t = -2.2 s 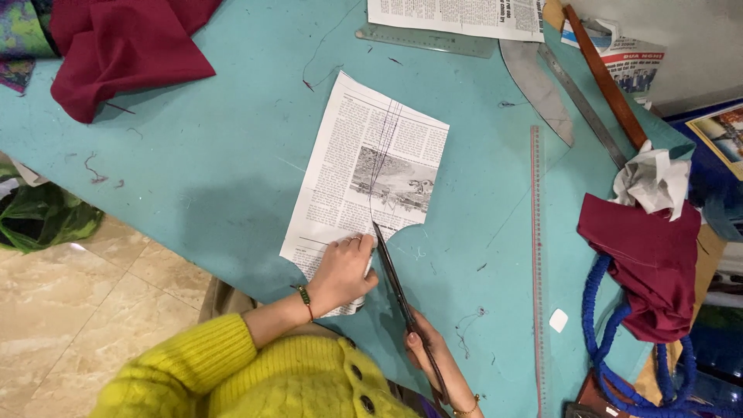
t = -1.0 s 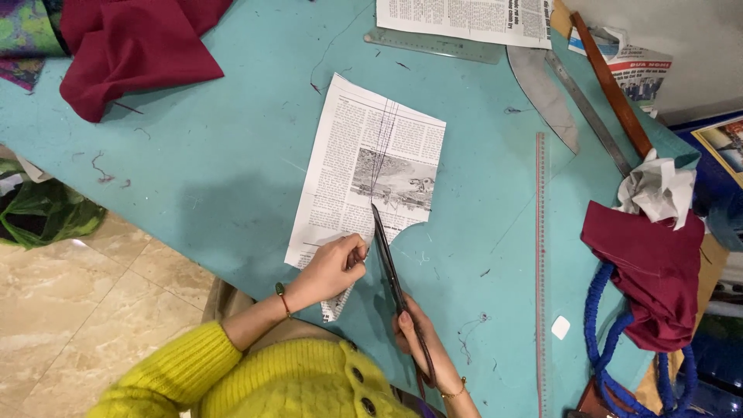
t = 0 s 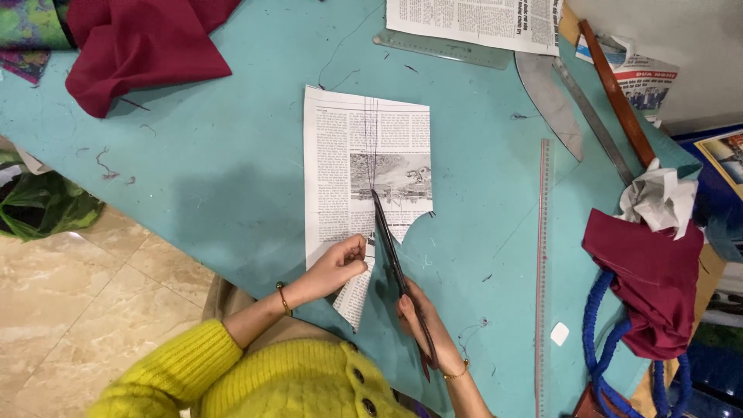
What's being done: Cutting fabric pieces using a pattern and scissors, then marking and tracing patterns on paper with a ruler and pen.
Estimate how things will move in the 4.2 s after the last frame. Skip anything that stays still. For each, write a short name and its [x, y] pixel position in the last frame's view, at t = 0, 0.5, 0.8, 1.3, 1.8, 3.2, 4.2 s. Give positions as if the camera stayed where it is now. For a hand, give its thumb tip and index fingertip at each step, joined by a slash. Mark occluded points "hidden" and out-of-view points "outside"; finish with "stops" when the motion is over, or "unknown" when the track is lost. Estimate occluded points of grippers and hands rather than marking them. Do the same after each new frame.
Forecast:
large black tailor's scissors: [399, 278] [400, 266] [400, 259] [397, 249] [394, 237] [382, 203] [378, 194]
long newspaper pattern piece with neckline: [337, 207] [340, 210] [341, 212] [340, 215] [340, 217] [346, 222] [346, 224]
left hand: [364, 266]/[358, 264] [368, 266]/[358, 263] [369, 266]/[362, 264] [373, 269]/[379, 264] [374, 273]/[387, 254] [379, 281]/[398, 260] [385, 285]/[403, 267]
right hand: [399, 295]/[385, 272] [400, 284]/[385, 270] [403, 278]/[388, 255] [400, 267]/[383, 254] [400, 252]/[383, 254] [376, 210]/[385, 210] [374, 200]/[376, 201]

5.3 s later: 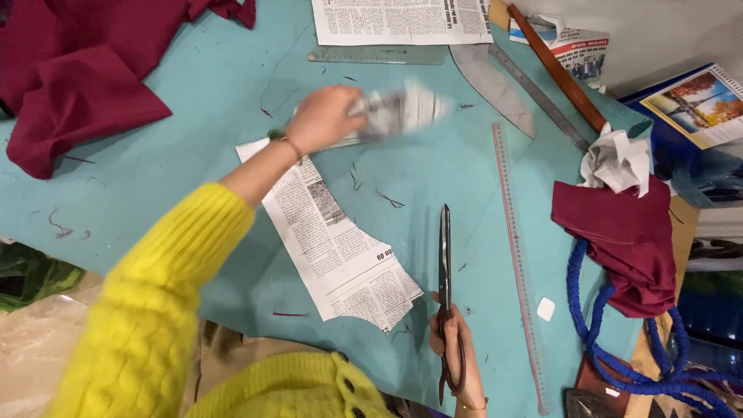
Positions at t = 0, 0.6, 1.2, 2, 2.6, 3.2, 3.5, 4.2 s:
large black tailor's scissors: [445, 297] [426, 302] [432, 316] [423, 295] [420, 290] [419, 269] [418, 267] [419, 258]
small newspaper pattern piece with photo: [389, 114] [381, 169] [391, 178] stops
left hand: [363, 119]/[354, 115] [381, 222]/[380, 199] [381, 233]/[390, 229] stops
right hand: [449, 312]/[429, 294] [440, 311]/[407, 296] [447, 332]/[415, 313] [427, 309]/[409, 317] [420, 306]/[412, 322] [421, 288]/[413, 276] [420, 287]/[412, 274] [419, 274]/[413, 262]

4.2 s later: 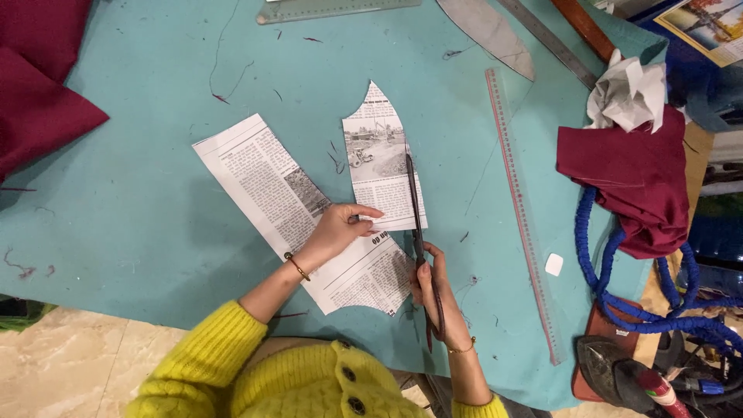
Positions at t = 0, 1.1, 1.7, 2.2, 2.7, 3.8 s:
large black tailor's scissors: [419, 244] [424, 225] [424, 213] [425, 214] [447, 242] [548, 245]
long newspaper pattern piece with neckline: [297, 219] [297, 219] [297, 219] [297, 219] [297, 219] [337, 221]
small newspaper pattern piece with photo: [380, 160] [380, 160] [379, 160] [379, 160] [310, 192] [310, 128]
left hand: [372, 221]/[383, 217] [372, 224]/[385, 210] [372, 223]/[385, 211] [371, 225]/[383, 212] [241, 200]/[248, 208] [260, 154]/[249, 159]
right hand: [422, 263]/[413, 246] [421, 238]/[409, 228] [421, 228]/[412, 220] [428, 225]/[415, 217] [458, 247]/[447, 235] [477, 253]/[494, 234]

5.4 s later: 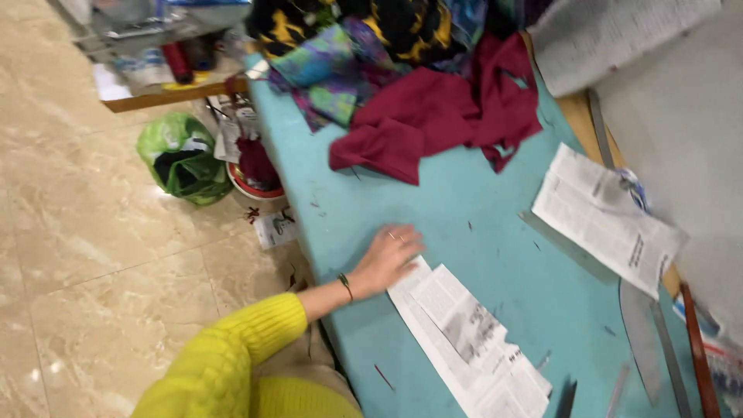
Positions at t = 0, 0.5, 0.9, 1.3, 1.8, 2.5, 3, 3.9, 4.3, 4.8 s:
blue pen: hidden [229, 1] [249, 18] [268, 32] [451, 358] [492, 347] [490, 347] [505, 349] [498, 349] [513, 371]
left hand: [416, 267]/[423, 251] [241, 34]/[238, 2] [261, 19]/[263, 10] [257, 33]/[254, 33] [456, 363]/[464, 353] [446, 325]/[461, 314] [447, 324]/[461, 314] [448, 323]/[462, 313] [448, 322]/[463, 312] [454, 317]/[467, 308]

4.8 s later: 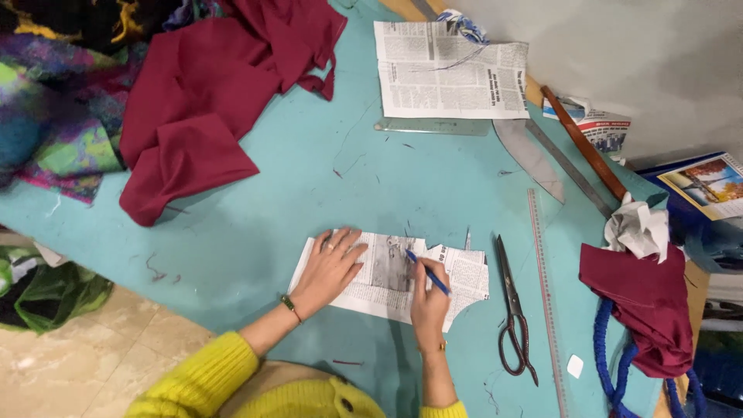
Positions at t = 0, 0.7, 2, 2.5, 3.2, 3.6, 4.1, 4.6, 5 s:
blue pen: [428, 273] [446, 319] [379, 246] [370, 241] [378, 245] [447, 271] [447, 297] [472, 337] [476, 341]
wide newspaper pattern with bold headlines: [450, 72] [449, 74] [369, 255] [366, 253] [366, 253] [366, 253] [384, 255] [392, 256] [389, 249]
left hand: [360, 263]/[366, 247] [384, 117]/[387, 122] [313, 334]/[316, 327] [309, 331]/[312, 324] [310, 328]/[314, 322] [310, 331]/[313, 325] [356, 337]/[365, 323] [337, 248]/[328, 221] [337, 229]/[330, 226]
right hand: [422, 264]/[416, 262] [442, 309]/[437, 304] [367, 244]/[363, 243] [361, 240]/[359, 243] [365, 246]/[363, 248] [440, 277]/[433, 275] [450, 310]/[435, 303] [477, 340]/[468, 370] [480, 353]/[463, 340]

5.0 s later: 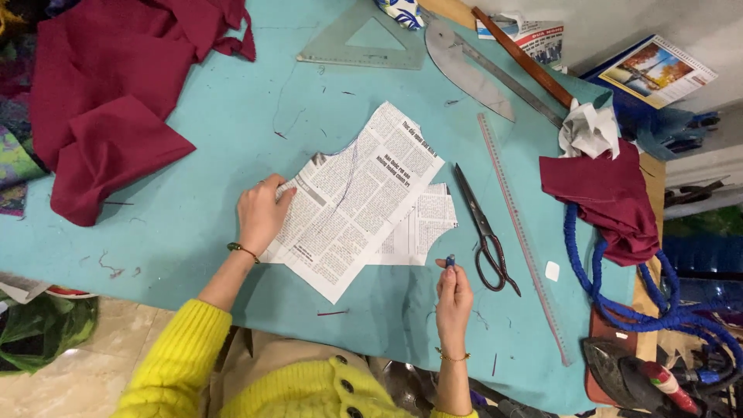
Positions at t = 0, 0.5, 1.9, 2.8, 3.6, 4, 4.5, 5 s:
large black tailor's scissors: [483, 226] [483, 226] [483, 226] [483, 226] [482, 242] [526, 331] [390, 340] [348, 320]
long newspaper pattern piece with neckline: [401, 239] [401, 239] [370, 244] [445, 157] stops
small newspaper pattern piece with photo: hidden [379, 209] [355, 213] [456, 133] stops
blue pen: [449, 264] [447, 254] [435, 243] stops
wide newspaper pattern with bold headlines: [351, 200] [319, 154] [280, 170] [313, 168] stops
left hand: [291, 189]/[284, 188] [261, 181]/[259, 188] [208, 213]/[193, 197] [269, 242]/[275, 234] [298, 267]/[305, 257] [303, 286]/[299, 259] [325, 282]/[331, 260] [324, 287]/[331, 265]
right hand: [451, 271]/[435, 264] [439, 247]/[433, 267] [391, 209]/[400, 201] [507, 241]/[524, 231] [494, 299]/[500, 299] [502, 373]/[505, 374] [419, 365]/[386, 380] [358, 338]/[347, 314]

